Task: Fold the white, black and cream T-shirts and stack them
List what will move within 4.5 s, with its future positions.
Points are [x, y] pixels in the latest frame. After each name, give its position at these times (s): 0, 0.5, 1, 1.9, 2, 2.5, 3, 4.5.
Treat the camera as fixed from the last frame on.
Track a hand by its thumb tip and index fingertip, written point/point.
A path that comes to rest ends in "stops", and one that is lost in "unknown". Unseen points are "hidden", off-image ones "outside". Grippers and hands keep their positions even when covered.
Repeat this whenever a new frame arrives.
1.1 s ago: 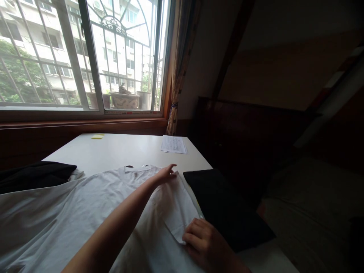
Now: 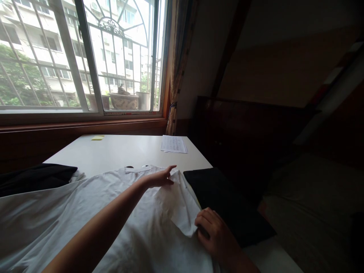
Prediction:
left hand: [172, 184]/[175, 166] [165, 190]/[170, 174] [180, 186]/[182, 177] [182, 189]/[181, 178] [181, 186]/[181, 175] [175, 175]/[176, 167] [177, 170]/[177, 164] [176, 180]/[179, 172]
right hand: [203, 228]/[197, 228] [198, 233]/[198, 236] [198, 224]/[192, 224] [194, 241]/[197, 238] [194, 240]/[197, 238] [194, 240]/[197, 238] [194, 241]/[196, 238] [211, 217]/[206, 217]

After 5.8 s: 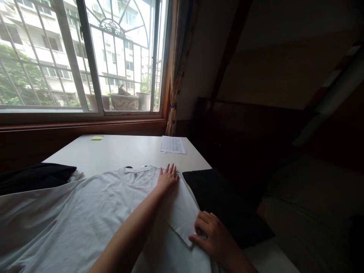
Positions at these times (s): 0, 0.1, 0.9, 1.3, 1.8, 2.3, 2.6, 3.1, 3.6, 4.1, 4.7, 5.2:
white T-shirt: [113, 227] [113, 227] [126, 245] [126, 240] [126, 241] [122, 241] [116, 247] [111, 253] [118, 246] [112, 249] stops
left hand: [179, 176]/[178, 167] [178, 177]/[179, 168] [138, 232]/[148, 207] [102, 237]/[113, 212] [98, 244]/[109, 216] outside outside outside outside/[106, 260] outside/[37, 257] outside outside
right hand: [193, 238]/[199, 235] [193, 238]/[199, 235] [192, 233]/[197, 235] [167, 204]/[168, 188] [154, 201]/[160, 187] [156, 200]/[160, 187] [157, 200]/[160, 187] [158, 201]/[159, 188] [158, 201]/[159, 189] [146, 197]/[144, 193] [92, 212]/[97, 202] [115, 190]/[117, 188]

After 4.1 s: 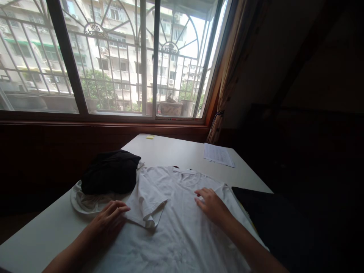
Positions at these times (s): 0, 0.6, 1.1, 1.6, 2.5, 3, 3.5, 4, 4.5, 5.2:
white T-shirt: [172, 231] [170, 232] [170, 232] [168, 227] [163, 220] [163, 220] [166, 225] [169, 229] [171, 230] [175, 227]
left hand: [122, 219]/[130, 211] [115, 214]/[119, 215] [113, 214]/[113, 217] [114, 215]/[115, 217] [119, 211]/[123, 211] [123, 220]/[133, 203] [127, 230]/[135, 209] [131, 223]/[140, 207] [152, 179]/[149, 171] [168, 178]/[170, 171]
right hand: [197, 199]/[194, 194] [153, 195]/[155, 189] [168, 183]/[170, 182] [151, 171]/[152, 167] [145, 166]/[143, 165] [139, 177]/[139, 167] [138, 196]/[140, 181] [152, 202]/[150, 186] [158, 207]/[157, 191] [183, 185]/[179, 183]

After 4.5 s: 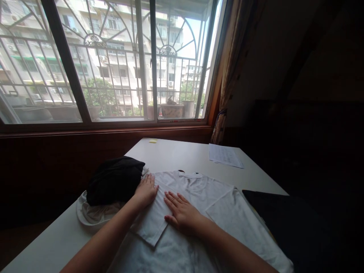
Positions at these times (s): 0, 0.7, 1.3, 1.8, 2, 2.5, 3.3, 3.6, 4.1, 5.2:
white T-shirt: [181, 241] [185, 238] [185, 237] [187, 236] [187, 235] [188, 236] stops
left hand: [157, 185]/[154, 177] [174, 184]/[175, 176] [173, 180]/[173, 172] [173, 180]/[172, 172] unknown
right hand: [165, 217]/[163, 199] [190, 192]/[186, 189] [207, 182]/[205, 178] stops

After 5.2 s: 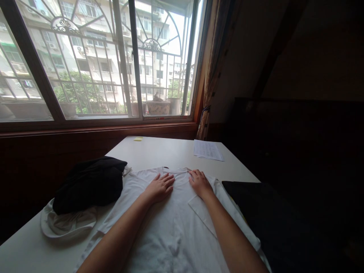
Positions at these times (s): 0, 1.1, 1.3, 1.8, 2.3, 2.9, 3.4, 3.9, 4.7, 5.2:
white T-shirt: [172, 234] [171, 239] [171, 239] [171, 239] [171, 241] [172, 240] [172, 238] [172, 231] [170, 214] [170, 211]
left hand: [173, 188]/[177, 180] [134, 185]/[137, 179] [135, 185]/[138, 177] [139, 183]/[136, 175] [140, 183]/[137, 175] [140, 183]/[140, 173] [151, 200]/[155, 187] [152, 186]/[154, 176] [151, 173]/[152, 166] [152, 171]/[153, 164]
right hand: [190, 177]/[189, 172] [191, 179]/[189, 174] [191, 179]/[189, 174] [191, 179]/[189, 174] [195, 178]/[193, 177] [217, 214]/[214, 208] [209, 215]/[209, 201] [200, 189]/[201, 180] [193, 173]/[194, 166] [192, 171]/[192, 165]

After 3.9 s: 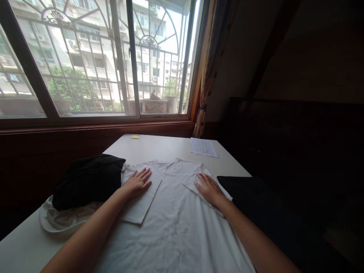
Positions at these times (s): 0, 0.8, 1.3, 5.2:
white T-shirt: [171, 224] [168, 208] [168, 205] [202, 216]
left hand: [151, 182]/[152, 173] [150, 170]/[151, 163] [150, 168]/[151, 161] [149, 165]/[147, 165]
right hand: [197, 184]/[198, 175] [190, 169]/[191, 163] [189, 167]/[189, 161] [309, 216]/[305, 221]

